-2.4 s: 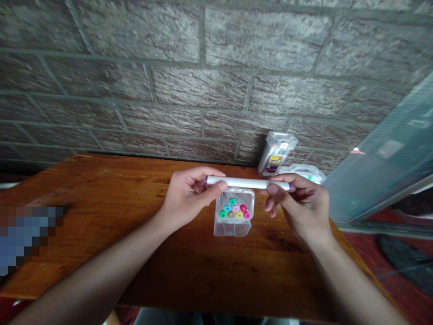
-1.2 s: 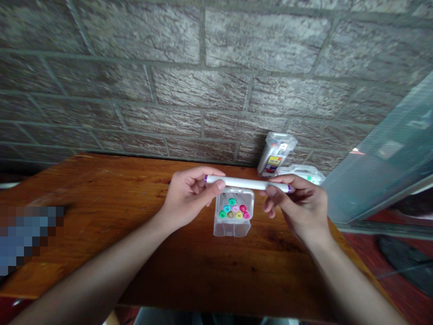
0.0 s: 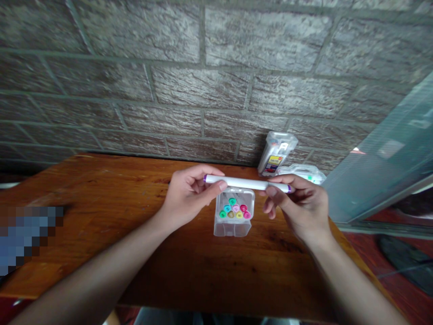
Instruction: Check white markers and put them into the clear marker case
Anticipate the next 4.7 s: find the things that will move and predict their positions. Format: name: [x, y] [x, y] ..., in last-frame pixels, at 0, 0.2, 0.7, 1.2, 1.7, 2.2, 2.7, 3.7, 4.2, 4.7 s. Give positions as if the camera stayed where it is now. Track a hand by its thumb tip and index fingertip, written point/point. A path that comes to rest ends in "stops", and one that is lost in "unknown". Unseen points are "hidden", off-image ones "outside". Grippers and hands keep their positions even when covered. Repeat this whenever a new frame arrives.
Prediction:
left hand: [231, 184]/[226, 181] [229, 184]/[226, 180] [228, 184]/[226, 179] [227, 182]/[225, 179] [220, 177]/[226, 172] [213, 171]/[223, 166] [210, 170]/[221, 164] [211, 169]/[221, 165] [223, 178]/[226, 171] [229, 184]/[226, 180]
right hand: [265, 188]/[267, 184] [265, 190]/[268, 184] [266, 187]/[268, 183] [270, 186]/[270, 184] [276, 180]/[270, 174] [282, 176]/[276, 174] [287, 174]/[275, 173] [290, 171]/[275, 172] [270, 183]/[274, 180] [262, 188]/[271, 183]

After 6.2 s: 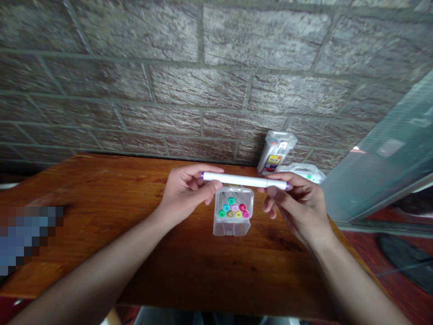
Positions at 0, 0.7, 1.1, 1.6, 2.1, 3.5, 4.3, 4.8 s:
left hand: [225, 185]/[224, 174] [226, 183]/[225, 177] [227, 183]/[226, 178] [218, 176]/[224, 169] [220, 178]/[224, 172] [211, 168]/[218, 161] [211, 170]/[218, 163] [208, 170]/[218, 162]
right hand: [267, 189]/[267, 177] [268, 184]/[267, 180] [265, 184]/[266, 180] [277, 179]/[269, 174] [274, 183]/[269, 176] [283, 175]/[274, 170] stops

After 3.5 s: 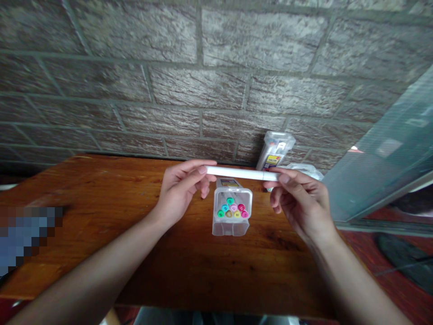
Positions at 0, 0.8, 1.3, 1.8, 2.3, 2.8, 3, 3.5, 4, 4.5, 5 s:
white marker with purple ends: [244, 173] [244, 175] [244, 175] [245, 175] [245, 176] [245, 177] [245, 177] [245, 178] [245, 178] [245, 182] [245, 184]
left hand: [210, 168]/[216, 161] [210, 170]/[216, 163] [206, 171]/[217, 162] [206, 171]/[216, 163] [208, 170]/[217, 165] [208, 172]/[217, 165] [208, 172]/[218, 164] [208, 172]/[217, 165] [211, 172]/[218, 167] [223, 180]/[221, 177] [224, 183]/[222, 180]
right hand: [280, 175]/[272, 170] [281, 176]/[275, 171] [284, 176]/[275, 171] [287, 175]/[277, 170] [285, 176]/[278, 171] [282, 179]/[276, 173] [282, 179]/[277, 172] [282, 180]/[276, 174] [276, 182]/[275, 176] [269, 185]/[271, 184] [261, 190]/[265, 184]

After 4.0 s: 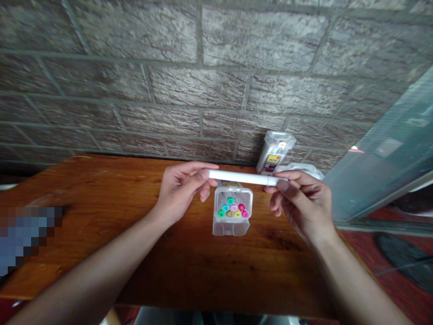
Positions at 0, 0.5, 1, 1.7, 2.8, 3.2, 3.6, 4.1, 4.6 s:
left hand: [212, 171]/[219, 166] [224, 180]/[221, 176] [225, 183]/[223, 179] [227, 185]/[224, 182] stops
right hand: [277, 181]/[276, 175] [270, 185]/[271, 184] [262, 190]/[265, 184] stops

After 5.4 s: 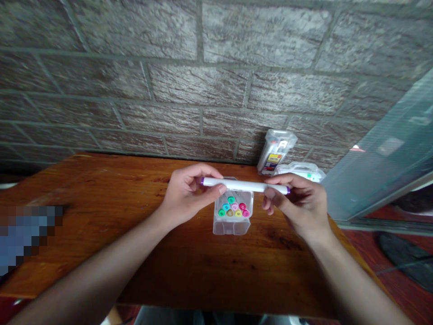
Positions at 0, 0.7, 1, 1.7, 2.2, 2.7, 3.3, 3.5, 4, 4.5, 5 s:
white marker with purple ends: [246, 186] [246, 185] [246, 183] [245, 176] [247, 175] [248, 175] [248, 174] [248, 174] [249, 174] [249, 175] [249, 178]
left hand: [228, 187]/[223, 184] [228, 187]/[224, 183] [227, 184]/[224, 181] [213, 173]/[221, 166] [209, 171]/[219, 163] [210, 170]/[219, 163] [208, 168]/[221, 161] [208, 170]/[220, 161] [207, 170]/[220, 162] [209, 169]/[219, 164] [218, 176]/[223, 170]
right hand: [264, 189]/[265, 184] [261, 190]/[266, 183] [266, 187]/[267, 180] [277, 178]/[276, 173] [285, 176]/[278, 169] [285, 177]/[278, 170] [289, 175]/[280, 169] [291, 175]/[280, 169] [293, 174]/[281, 168] [293, 171]/[282, 179] [282, 177]/[281, 180]

